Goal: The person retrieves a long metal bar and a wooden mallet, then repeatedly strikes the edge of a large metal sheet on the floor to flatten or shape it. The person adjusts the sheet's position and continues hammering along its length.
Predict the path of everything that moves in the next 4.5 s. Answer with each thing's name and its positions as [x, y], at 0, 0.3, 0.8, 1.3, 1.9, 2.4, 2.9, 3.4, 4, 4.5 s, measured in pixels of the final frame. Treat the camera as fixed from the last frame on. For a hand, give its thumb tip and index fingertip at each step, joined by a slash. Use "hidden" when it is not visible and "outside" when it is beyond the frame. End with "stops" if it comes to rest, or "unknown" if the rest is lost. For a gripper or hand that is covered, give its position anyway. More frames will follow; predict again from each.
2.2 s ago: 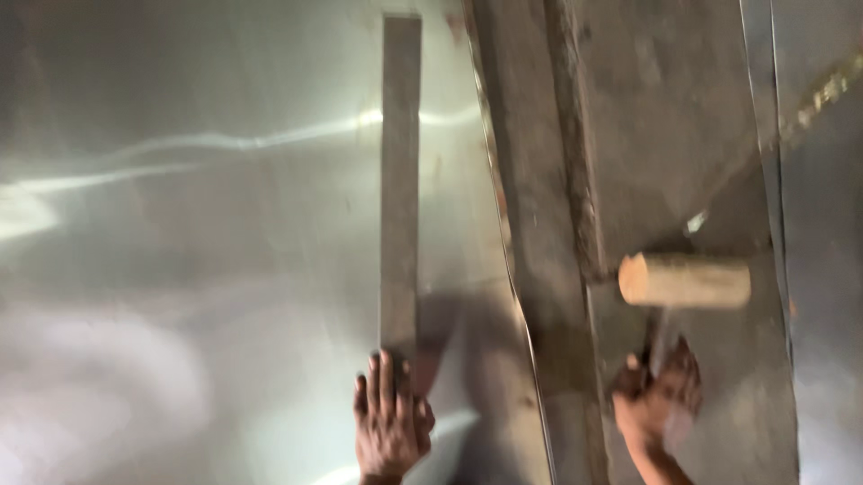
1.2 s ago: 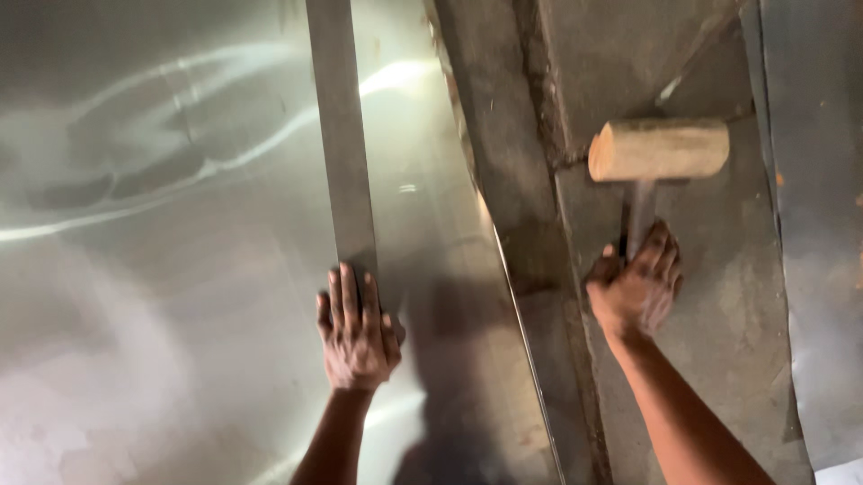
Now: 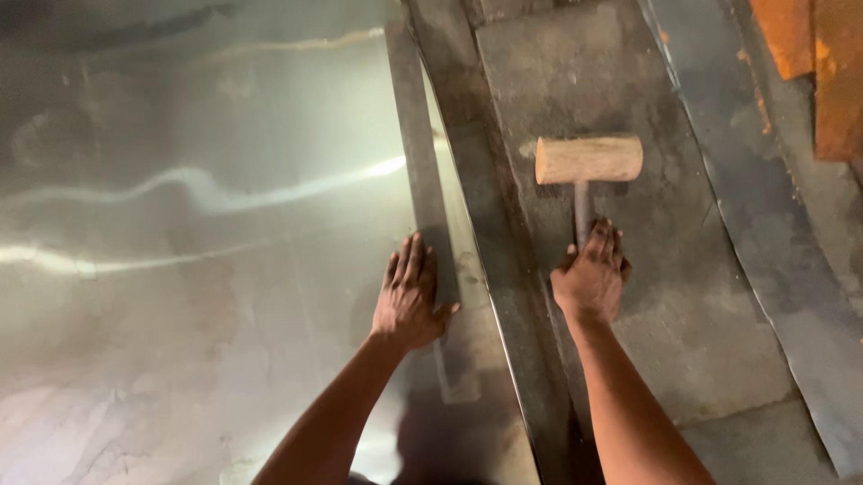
long flat metal bar: [429, 213] [451, 200] [459, 217] [458, 220] [454, 209] [456, 220] [448, 201] [449, 208] stops
wooden mallet: [587, 179] [589, 177] [645, 368] [601, 387] [532, 308] [585, 238] [617, 182] [500, 113] [514, 41] [450, 32]
left hand: [457, 305]/[427, 248] [443, 274]/[429, 222] [449, 273]/[436, 219] [449, 274]/[437, 218] [450, 276]/[437, 222] [441, 241]/[423, 179] [447, 260]/[430, 202] stops
right hand: [573, 248]/[603, 221] [572, 251]/[607, 224] [584, 427]/[585, 430] [592, 484]/[576, 480] [556, 380]/[548, 385] [557, 311]/[541, 322] [513, 250]/[505, 267] [475, 196]/[476, 210] [467, 132]/[468, 156] [447, 101]/[453, 118]

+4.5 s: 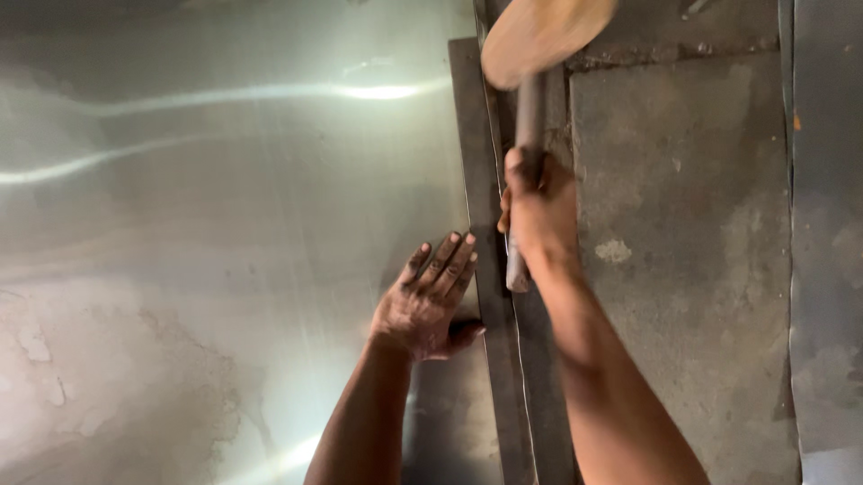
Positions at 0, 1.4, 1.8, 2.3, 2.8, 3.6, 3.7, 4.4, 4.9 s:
long flat metal bar: [488, 264] [498, 300] [501, 308] [500, 310] [503, 321] [502, 299] [503, 301] [497, 274] [499, 274]
wooden mallet: [539, 65] [606, 419] [614, 467] [591, 479] outside [728, 411] [704, 425] [569, 295] [706, 293]
left hand: [480, 332]/[469, 257] [482, 342]/[476, 286] [484, 340]/[477, 282] [485, 341]/[477, 284] [491, 344]/[482, 285] [493, 353]/[482, 293] [495, 353]/[484, 282] [502, 337]/[477, 240] [502, 336]/[480, 253]
right hand: [518, 160]/[517, 174] outside outside outside outside [596, 463]/[586, 458] [594, 454]/[588, 447] [567, 387]/[554, 392] [554, 333]/[540, 338]

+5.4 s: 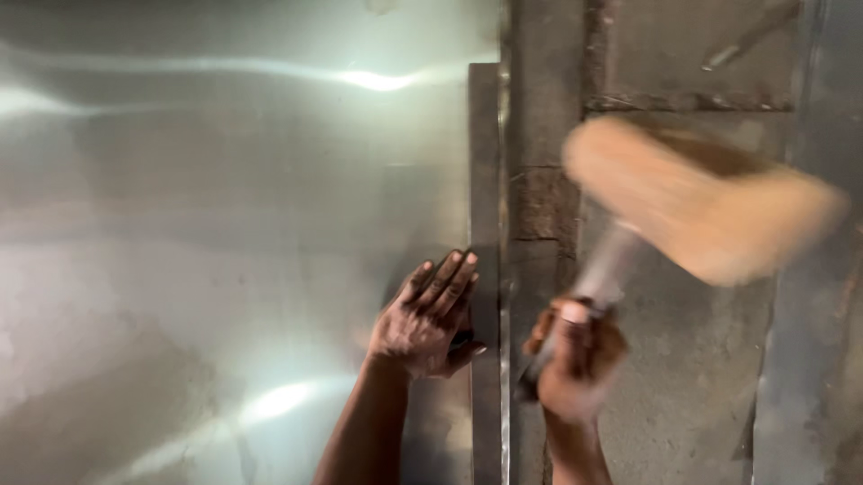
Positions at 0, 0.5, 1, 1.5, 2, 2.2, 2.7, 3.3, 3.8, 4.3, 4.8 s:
long flat metal bar: [485, 290] [484, 284] [484, 287] [470, 272] [455, 275] [487, 306] [352, 312] [346, 435] outside outside outside
wooden mallet: [674, 218] [555, 161] [634, 236] [650, 428] [636, 402] [627, 385] [624, 361] [630, 356] outside outside outside
left hand: [480, 348]/[467, 274] [483, 345]/[470, 274] [481, 347]/[469, 278] [470, 343]/[456, 271] [447, 298]/[436, 236] [534, 396]/[542, 327] outside/[397, 444] outside outside outside outside
right hand: [548, 305]/[538, 303] [530, 253]/[522, 267] [595, 310]/[593, 319] [616, 473]/[646, 474] [608, 456]/[643, 453] [603, 448]/[641, 446] [596, 430]/[637, 428] [601, 420]/[626, 413] outside outside outside

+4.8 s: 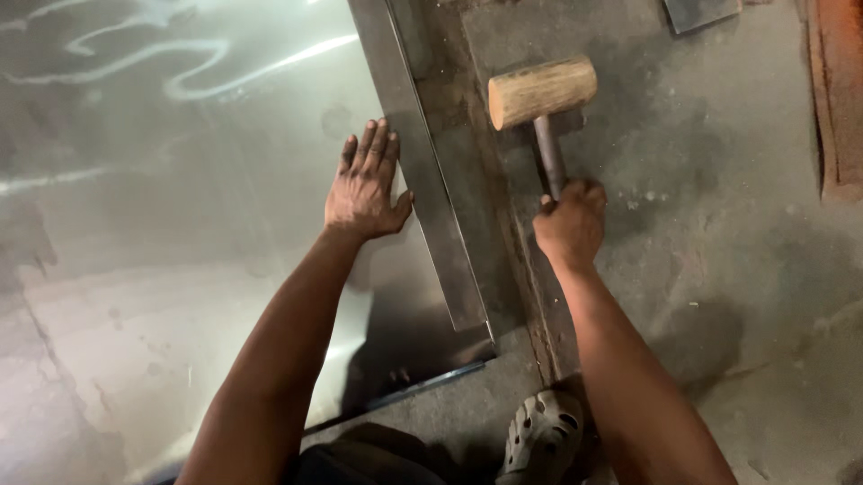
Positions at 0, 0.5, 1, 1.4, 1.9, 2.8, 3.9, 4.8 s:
wooden mallet: [543, 112] [568, 284] [504, 289] [504, 208] [612, 96] outside outside outside
left hand: [410, 195]/[389, 133] [410, 202]/[392, 142] [409, 199]/[390, 139] [408, 194]/[390, 134] [402, 164]/[381, 103] [398, 164]/[383, 108] [391, 151]/[383, 95] [402, 154]/[381, 90]
right hand: [547, 202]/[571, 192] [558, 382]/[540, 400] [528, 369]/[520, 378] [505, 296]/[497, 307] [542, 205]/[517, 220] [461, 82]/[453, 110] outside/[415, 23] [448, 101]/[460, 124]

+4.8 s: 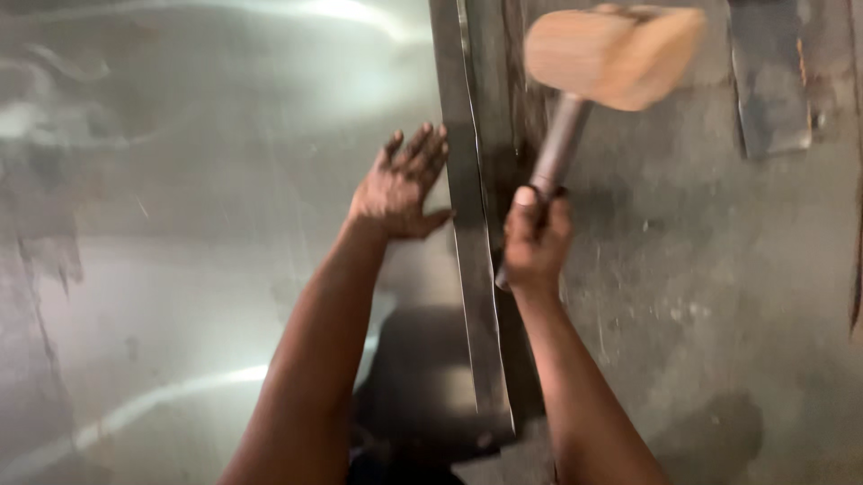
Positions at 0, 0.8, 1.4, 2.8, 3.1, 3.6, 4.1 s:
long flat metal bar: [468, 195] [470, 216] [474, 255] [477, 281] [478, 279] [478, 271] [476, 251]
wooden mallet: [597, 84] [615, 221] [595, 370] [560, 447] [574, 451] [596, 397] [603, 319]
left hand: [450, 215]/[441, 147] [457, 217]/[444, 147] [462, 292]/[449, 213] [474, 320]/[455, 248] stops
right hand: [516, 184]/[519, 204] [535, 320]/[529, 326] [523, 441]/[520, 443] outside outside [533, 466]/[532, 471] [537, 392]/[541, 388]

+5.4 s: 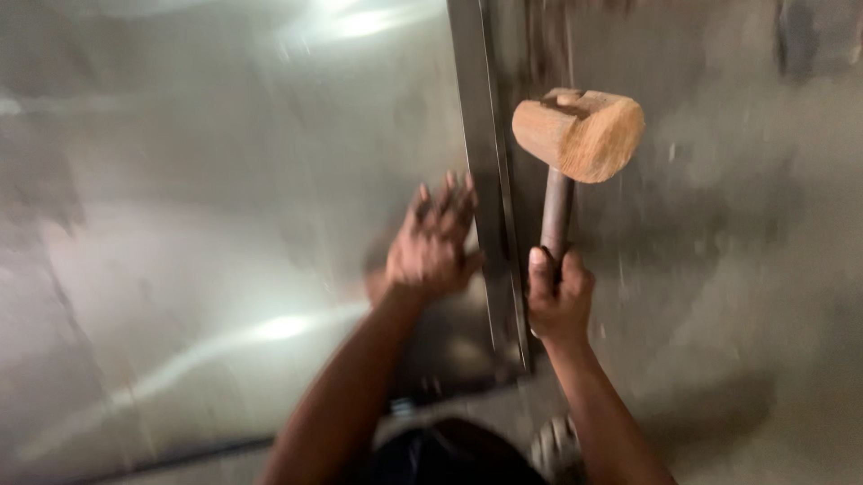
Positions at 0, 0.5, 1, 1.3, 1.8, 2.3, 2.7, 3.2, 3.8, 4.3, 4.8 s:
long flat metal bar: [485, 168] [490, 204] [489, 217] [487, 215] [486, 219] [486, 218] [484, 213] [371, 126] [346, 96] [340, 91] [321, 99]
wooden mallet: [572, 156] [581, 367] [556, 395] [569, 409] [562, 417] [541, 413] [684, 339] [678, 325] [662, 374] [624, 425] [636, 397]
left hand: [481, 259]/[471, 194] [482, 255]/[471, 195] [479, 254]/[468, 195] [475, 256]/[466, 197] [476, 257]/[466, 198] [473, 259]/[464, 199] [594, 315]/[615, 259] [341, 299]/[362, 248] [368, 108]/[323, 52] [327, 144]/[282, 92] [325, 128]/[279, 75]
right hand: [530, 253]/[538, 269] [528, 436]/[526, 443] [510, 450]/[504, 458] [509, 452]/[502, 463] [508, 443]/[500, 456] [514, 444]/[502, 460] [615, 392]/[600, 399] [608, 359]/[597, 369] [602, 366]/[594, 386] [587, 416]/[569, 442] [583, 397]/[560, 424]

